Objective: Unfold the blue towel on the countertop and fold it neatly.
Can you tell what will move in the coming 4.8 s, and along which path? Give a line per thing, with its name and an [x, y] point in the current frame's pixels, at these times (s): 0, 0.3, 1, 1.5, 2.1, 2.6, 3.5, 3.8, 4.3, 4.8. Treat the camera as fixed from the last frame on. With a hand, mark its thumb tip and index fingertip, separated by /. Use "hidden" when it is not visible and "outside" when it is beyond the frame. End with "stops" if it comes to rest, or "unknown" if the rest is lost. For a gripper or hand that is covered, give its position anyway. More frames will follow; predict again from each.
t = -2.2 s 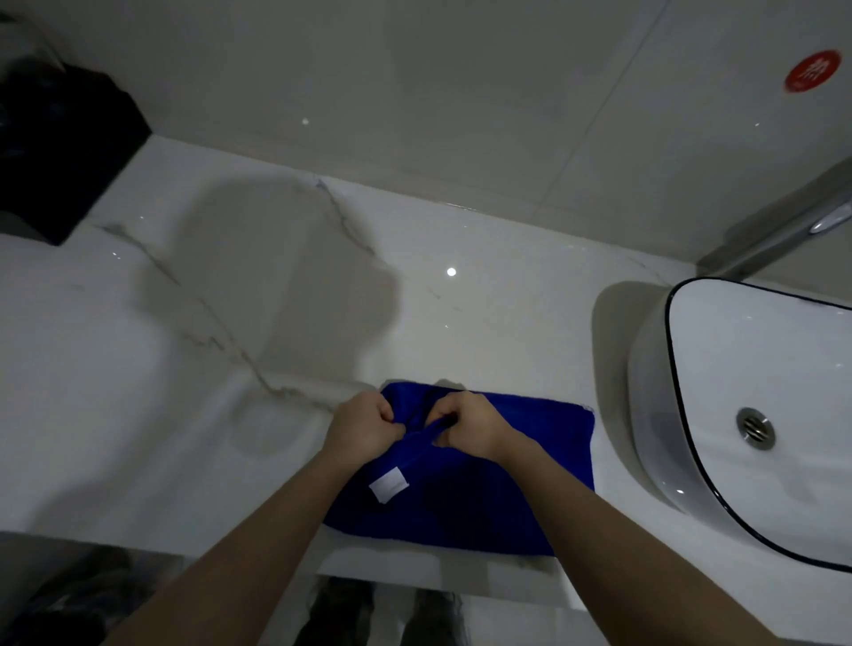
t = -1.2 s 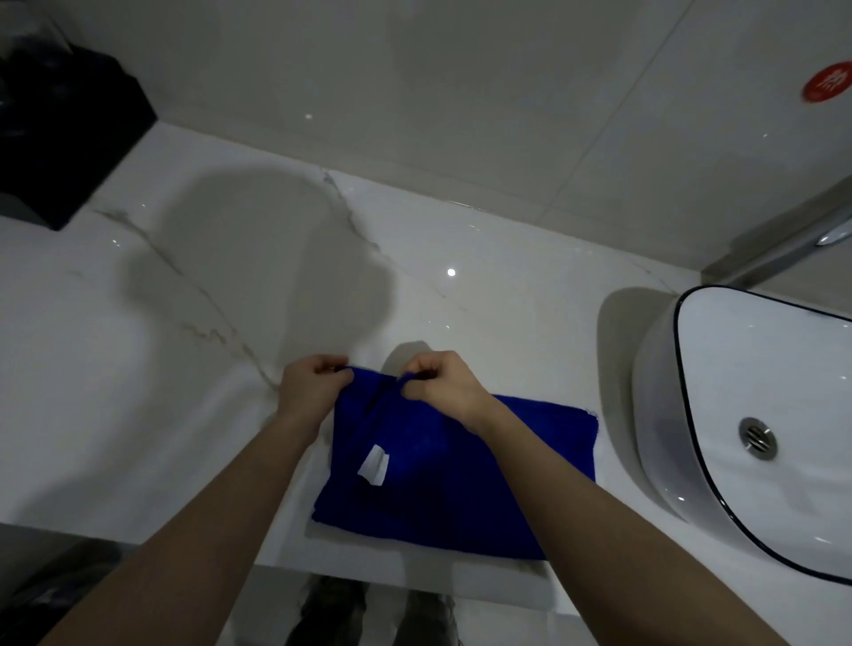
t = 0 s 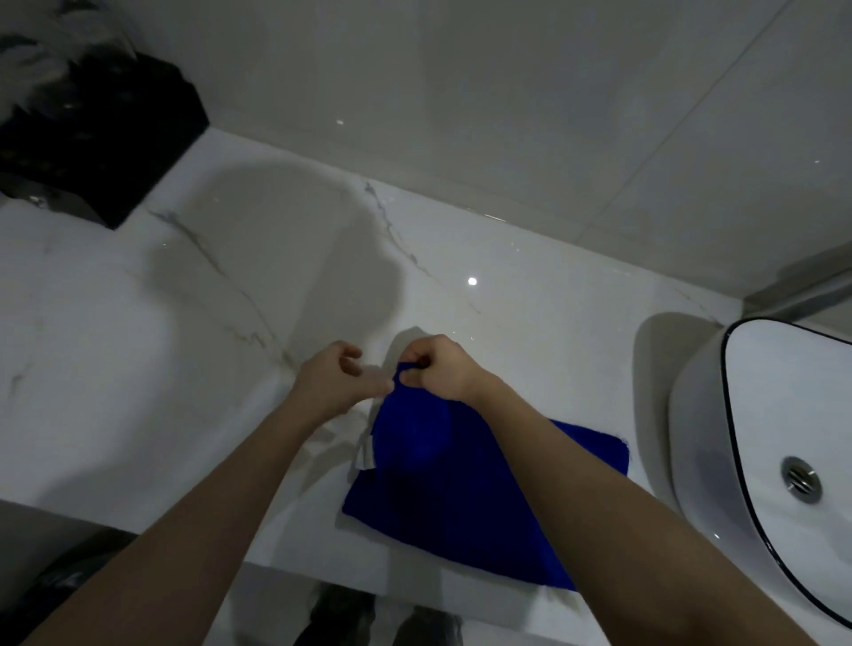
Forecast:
blue towel: [473, 486] [512, 484] [658, 426] [546, 563] [498, 483] [487, 456] [488, 450] [487, 455] [483, 474] [482, 505]
left hand: [392, 382]/[365, 354] [402, 456]/[386, 457] [522, 418]/[565, 389] [439, 639]/[452, 605] [413, 446]/[420, 466] [424, 374]/[423, 365] [443, 437]/[411, 412] [441, 456]/[406, 411] [435, 479]/[448, 436] [440, 522]/[444, 455]
right hand: [401, 376]/[397, 372] [464, 353]/[455, 353] [795, 362]/outside [636, 610]/[645, 625] [565, 435]/[561, 438] [545, 386]/[540, 385] [525, 448]/[547, 398] [524, 479]/[532, 409] [523, 509]/[511, 430] [514, 557]/[505, 465]

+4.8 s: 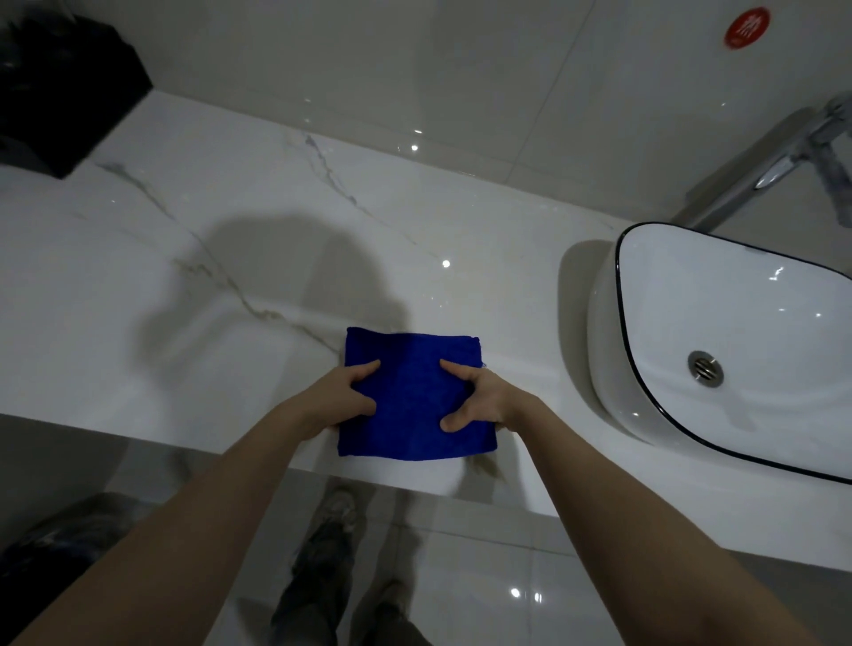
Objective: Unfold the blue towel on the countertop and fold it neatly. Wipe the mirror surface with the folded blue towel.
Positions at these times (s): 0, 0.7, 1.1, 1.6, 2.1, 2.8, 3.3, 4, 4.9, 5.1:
blue towel: [414, 396] [519, 381] [770, 98] hidden hidden hidden hidden hidden hidden hidden
left hand: [374, 408]/[380, 359] [471, 407]/[470, 303] [655, 158]/outside unknown
right hand: [441, 431]/[438, 366] [558, 437]/[559, 329] [791, 208]/outside unknown

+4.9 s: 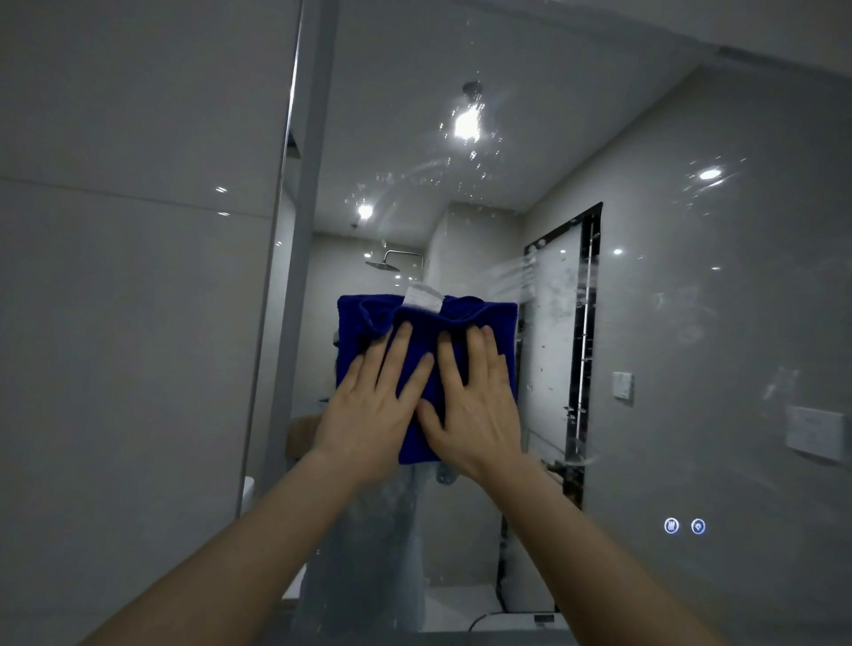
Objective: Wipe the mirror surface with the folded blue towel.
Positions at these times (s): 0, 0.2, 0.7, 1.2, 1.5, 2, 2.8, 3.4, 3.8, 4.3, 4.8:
blue towel: [426, 376] [424, 382] [423, 382] [424, 381] [426, 382] [425, 382] [416, 359] [399, 184] [415, 113] [416, 90] [399, 165]
left hand: [411, 427]/[433, 343] [402, 425]/[426, 350] [432, 439]/[428, 346] [433, 428]/[422, 346] [429, 434]/[416, 352] [434, 431]/[433, 334] [430, 401]/[411, 314] [422, 219]/[405, 121] [428, 148]/[423, 50] [430, 128]/[425, 34] [408, 203]/[402, 111]
right hand: [420, 393]/[443, 330] [417, 409]/[442, 334] [423, 426]/[441, 340] [425, 417]/[438, 340] [421, 416]/[436, 337] [416, 422]/[435, 330] [407, 376]/[423, 305] [400, 195]/[405, 112] [409, 117]/[419, 41] [413, 95]/[428, 25] [391, 173]/[406, 104]

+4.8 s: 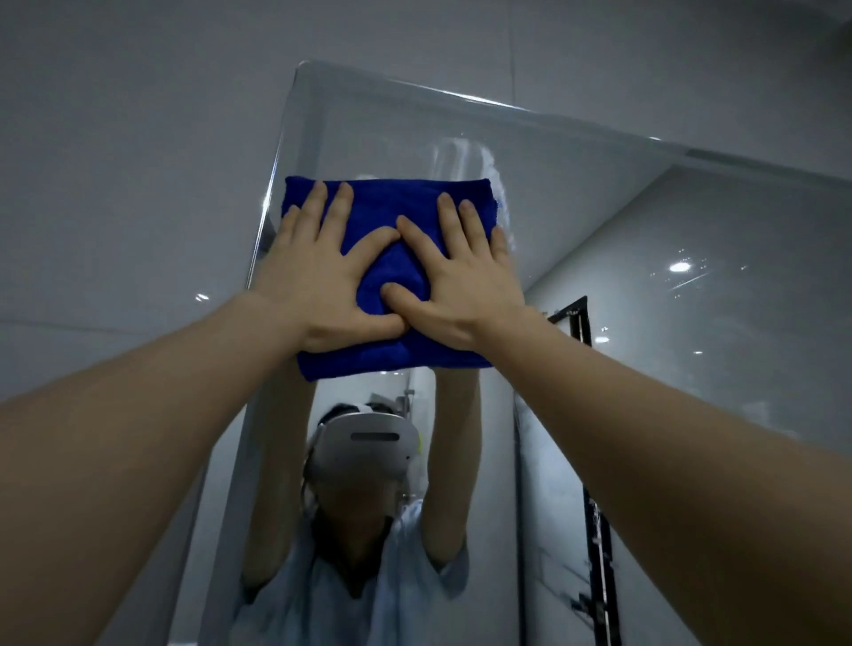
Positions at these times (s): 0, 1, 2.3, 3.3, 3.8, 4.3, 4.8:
blue towel: [393, 273] outside outside [424, 357] [446, 231] [515, 202] [629, 281]
left hand: [407, 319]/[395, 215] outside outside [447, 397]/[426, 285] [469, 260]/[448, 165] [537, 225]/[520, 139] [651, 305]/[645, 220]
right hand: [383, 281]/[399, 208] outside outside [427, 353]/[433, 278] [450, 218]/[454, 160] [522, 185]/[521, 138] [639, 273]/[648, 224]

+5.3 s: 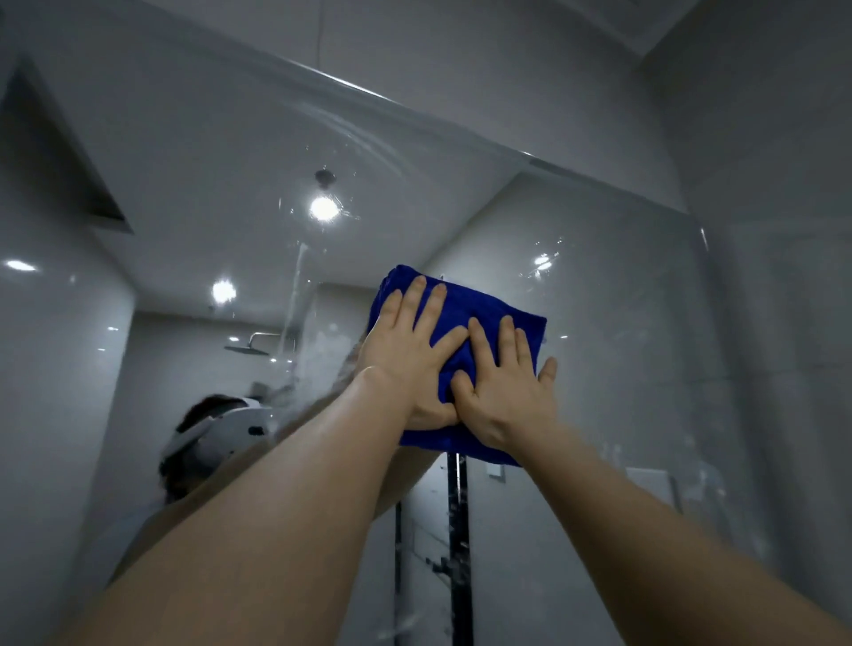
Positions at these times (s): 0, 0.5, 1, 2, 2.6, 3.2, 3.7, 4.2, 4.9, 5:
blue towel: [454, 366] [471, 412] [469, 411] [332, 332] [302, 347] [283, 541] outside outside outside outside
left hand: [467, 385]/[471, 308] [481, 443]/[476, 357] [473, 448]/[472, 359] [345, 374]/[330, 273] [328, 379]/[294, 285] [311, 600]/[280, 466] outside/[292, 629] outside outside outside
right hand: [457, 365]/[476, 311] [470, 418]/[483, 357] [461, 416]/[479, 356] [331, 331]/[341, 266] [306, 343]/[305, 278] [290, 539]/[298, 453] outside/[313, 615] outside outside outside

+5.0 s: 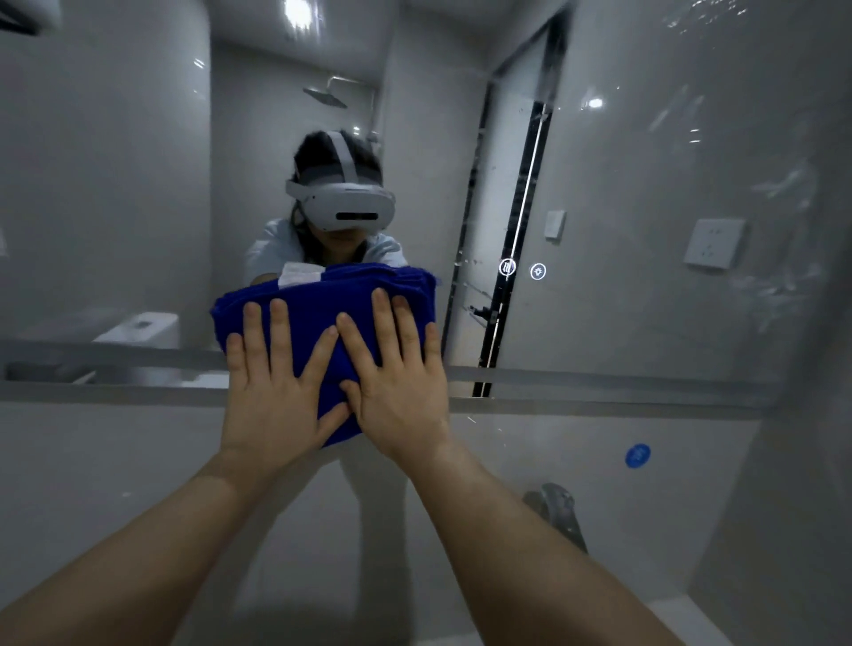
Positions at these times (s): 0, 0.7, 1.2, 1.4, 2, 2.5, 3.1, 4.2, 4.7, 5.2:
blue towel: [328, 349] [509, 370] [506, 219] [516, 140] outside outside outside outside outside [399, 94]
left hand: [358, 374]/[323, 316] [509, 424]/[496, 347] [511, 255]/[510, 159] [524, 174]/[525, 67] outside outside outside outside outside [408, 104]/[383, 19]
right hand: [341, 376]/[347, 307] [519, 406]/[531, 343] [504, 225]/[524, 152] [508, 151]/[534, 72] outside outside outside outside outside [402, 108]/[411, 21]

